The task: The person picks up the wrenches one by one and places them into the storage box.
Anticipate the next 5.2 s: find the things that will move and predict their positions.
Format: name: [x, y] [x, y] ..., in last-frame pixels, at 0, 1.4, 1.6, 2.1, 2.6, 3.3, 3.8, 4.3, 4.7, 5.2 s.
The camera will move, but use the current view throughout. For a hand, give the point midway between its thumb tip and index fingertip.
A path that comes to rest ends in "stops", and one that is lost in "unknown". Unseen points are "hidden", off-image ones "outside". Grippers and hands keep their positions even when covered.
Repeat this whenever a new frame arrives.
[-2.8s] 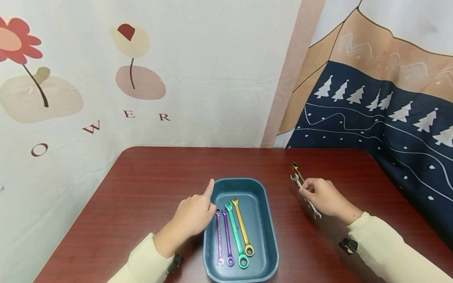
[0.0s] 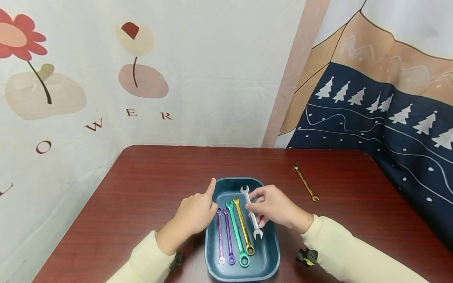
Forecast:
silver open-end wrench: [251, 212] [242, 226] stops
right hand: [240, 206] [229, 217] [230, 221] [229, 212] [242, 194] [266, 184] [277, 181] [285, 178] [289, 177] [296, 179]

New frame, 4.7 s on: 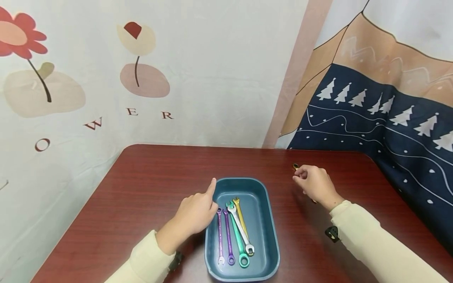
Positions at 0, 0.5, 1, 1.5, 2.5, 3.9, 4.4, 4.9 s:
right hand: [289, 178] [296, 179] [304, 181] [299, 184] [301, 190] [299, 190] [301, 189] [297, 193]

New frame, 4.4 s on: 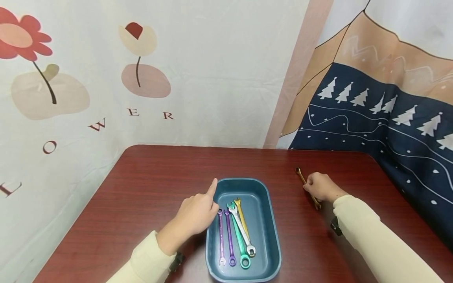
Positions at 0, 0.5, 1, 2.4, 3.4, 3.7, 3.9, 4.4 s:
gold ratchet combination wrench: [308, 188] [305, 191] [301, 193] [291, 197] [280, 203] [276, 207] [274, 209] [258, 212]
right hand: [302, 189] [298, 193] [292, 194] [282, 198] [270, 204] [266, 208] [264, 209] [247, 213]

